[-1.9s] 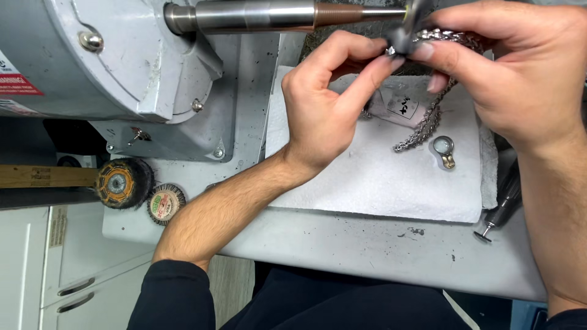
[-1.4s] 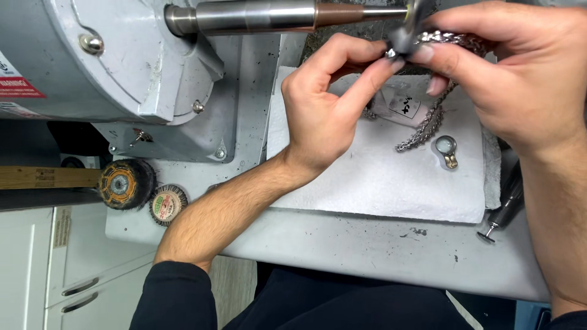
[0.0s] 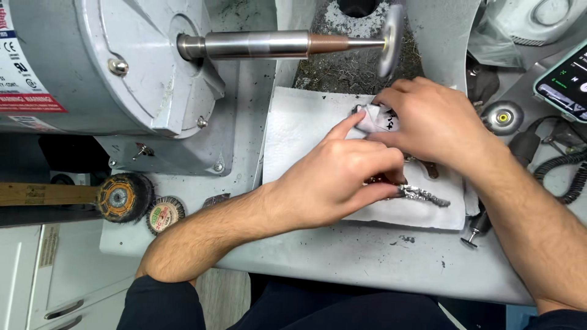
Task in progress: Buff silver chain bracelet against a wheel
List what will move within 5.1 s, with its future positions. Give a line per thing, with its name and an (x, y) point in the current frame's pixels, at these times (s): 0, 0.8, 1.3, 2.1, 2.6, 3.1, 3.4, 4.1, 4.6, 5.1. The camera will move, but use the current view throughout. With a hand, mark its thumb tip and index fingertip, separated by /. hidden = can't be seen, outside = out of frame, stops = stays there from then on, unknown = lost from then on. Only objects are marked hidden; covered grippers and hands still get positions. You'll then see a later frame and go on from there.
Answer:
silver chain: (415, 192) (423, 190) (432, 196) (406, 123) (395, 89) (401, 73) (407, 64) (410, 69) stops
pale pink polishing compound bar: (379, 119) (382, 88) (384, 88) (386, 136) stops
left hand: (396, 189)/(390, 185) (405, 187)/(403, 183) (410, 192)/(410, 189) (382, 131)/(378, 130) (366, 98)/(358, 96) (365, 87)/(360, 89) (378, 80)/(372, 77) (377, 85)/(371, 83) (367, 84)/(365, 76) (381, 86)/(375, 79)
right hand: (370, 137)/(380, 105) (371, 109)/(388, 80) (371, 111)/(390, 76) (412, 94)/(391, 108) (395, 99)/(401, 82) (386, 73)/(392, 68) (403, 64)/(405, 58) (397, 74)/(395, 65) (392, 73)/(388, 64) (402, 72)/(401, 60)

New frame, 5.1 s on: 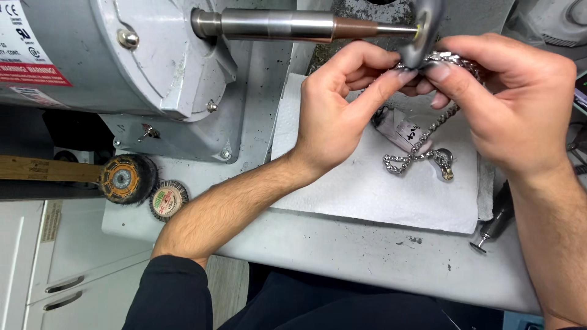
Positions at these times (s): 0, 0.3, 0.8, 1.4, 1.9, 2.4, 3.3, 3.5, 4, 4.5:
silver chain: (442, 57) (441, 66) (431, 76) (437, 58) (438, 56) (439, 60) (437, 65) (439, 54) (444, 55) (444, 54)
left hand: (406, 76)/(401, 68) (408, 85)/(404, 81) (394, 90)/(396, 80) (398, 72)/(396, 72) (402, 72)/(398, 69) (406, 77)/(401, 75) (399, 82)/(396, 76) (398, 74)/(394, 66) (405, 74)/(400, 67) (406, 74)/(401, 66)
right hand: (428, 62)/(429, 49) (436, 68)/(432, 62) (425, 82)/(432, 69) (418, 59)/(420, 49) (420, 55)/(423, 49) (424, 60)/(426, 50) (416, 71)/(428, 54) (418, 55)/(427, 44) (425, 55)/(431, 41) (426, 53)/(432, 42)

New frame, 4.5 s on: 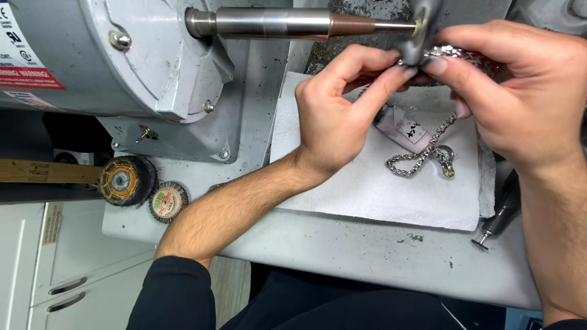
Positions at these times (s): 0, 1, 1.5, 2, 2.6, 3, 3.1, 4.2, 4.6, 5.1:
silver chain: (444, 50) (451, 80) (439, 74) (437, 48) (438, 52) (440, 53) (439, 53) (441, 84) (436, 68) (429, 60)
left hand: (405, 71)/(400, 63) (414, 99)/(406, 85) (403, 84)/(399, 75) (395, 69)/(393, 60) (399, 72)/(399, 66) (403, 73)/(399, 69) (402, 73)/(399, 67) (402, 97)/(402, 83) (397, 86)/(396, 69) (387, 72)/(391, 60)
right hand: (426, 50)/(431, 38) (432, 85)/(442, 68) (429, 80)/(439, 64) (419, 50)/(426, 41) (422, 49)/(427, 46) (424, 51)/(430, 46) (423, 50)/(429, 45) (432, 80)/(439, 65) (442, 63)/(448, 55) (414, 62)/(423, 53)

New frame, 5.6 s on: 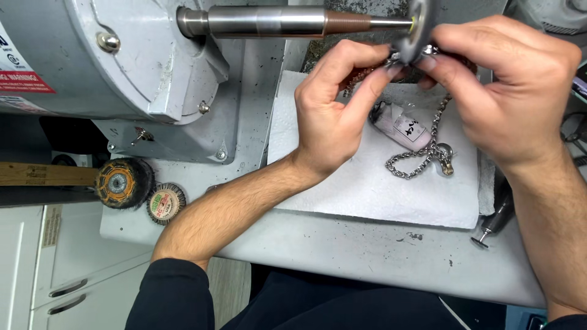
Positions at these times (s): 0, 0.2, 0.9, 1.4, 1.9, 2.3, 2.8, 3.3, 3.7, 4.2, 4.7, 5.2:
silver chain: (429, 50) (426, 53) (427, 53) (427, 55) (434, 55) (434, 53) (435, 51) (443, 73) (482, 213) (451, 202) (453, 213) (452, 213)
pale pink polishing compound bar: (402, 126) (402, 126) (402, 126) (402, 126) (402, 126) (402, 126) (402, 126) (402, 126) (402, 126) (407, 89) (413, 72) (408, 75)
left hand: (392, 69)/(389, 58) (388, 68)/(387, 59) (386, 68)/(386, 61) (384, 67)/(384, 61) (400, 71)/(387, 70) (397, 66)/(385, 71) (399, 67)/(386, 67) (407, 89)/(394, 80) (446, 207)/(454, 192) (420, 201)/(416, 197) (436, 192)/(424, 197) (429, 188)/(419, 199)
right hand: (419, 45)/(423, 43) (421, 46)/(426, 49) (422, 46)/(422, 49) (420, 47)/(422, 45) (434, 42)/(437, 47) (431, 46)/(437, 47) (433, 41)/(437, 46) (444, 67)/(453, 59) (418, 104)/(409, 109) (396, 109)/(415, 75) (400, 91)/(422, 59) (395, 92)/(417, 57)

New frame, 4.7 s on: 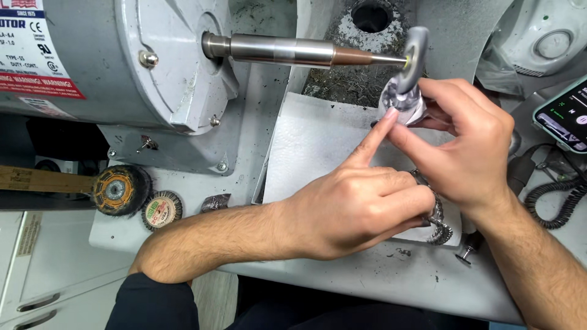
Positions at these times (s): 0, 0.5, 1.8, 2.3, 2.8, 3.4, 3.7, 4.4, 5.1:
silver chain: (438, 223) (437, 223) (407, 97) (424, 86) (424, 85) (429, 85) (418, 105) (423, 86) (423, 86)
pale pink polishing compound bar: (404, 101) (399, 103) (387, 154) stops
left hand: (423, 204)/(414, 208) (418, 200)/(409, 210) (379, 107)/(369, 105) (390, 95)/(381, 90) (388, 95)/(379, 92) (391, 97)/(377, 90) (388, 108)/(376, 113) (383, 96)/(378, 89) (382, 96)/(376, 88)
right hand: (392, 116)/(411, 91) (388, 117)/(407, 88) (401, 107)/(398, 92) (412, 89)/(409, 82) (411, 87)/(409, 80) (417, 89)/(414, 82) (403, 123)/(407, 98) (411, 89)/(407, 74) (407, 86)/(402, 81)

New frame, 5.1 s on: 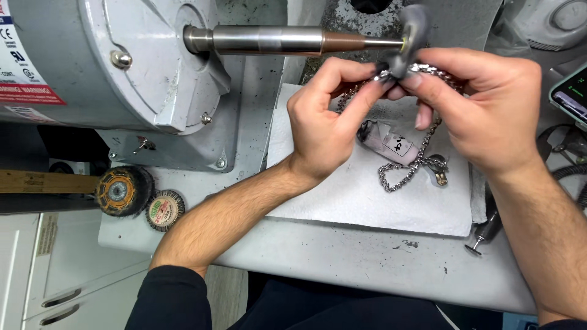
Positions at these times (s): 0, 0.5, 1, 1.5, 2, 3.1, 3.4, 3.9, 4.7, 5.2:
silver chain: (424, 68) (425, 67) (422, 67) (423, 68) (426, 68) (427, 67) (425, 67) (427, 69) (432, 64) (422, 90)
left hand: (378, 81)/(372, 73) (383, 81)/(374, 74) (386, 80)/(376, 74) (387, 81)/(377, 77) (392, 83)/(377, 82) (376, 84)/(373, 75) (375, 83)/(374, 75) (379, 85)/(380, 77) (383, 80)/(381, 73) (378, 105)/(375, 93)
right hand: (406, 70)/(401, 64) (409, 68)/(406, 61) (410, 67)/(407, 57) (416, 66)/(412, 66) (415, 69)/(416, 61) (411, 71)/(401, 73) (411, 68)/(400, 75) (409, 74)/(400, 63) (415, 66)/(404, 66) (415, 103)/(407, 86)

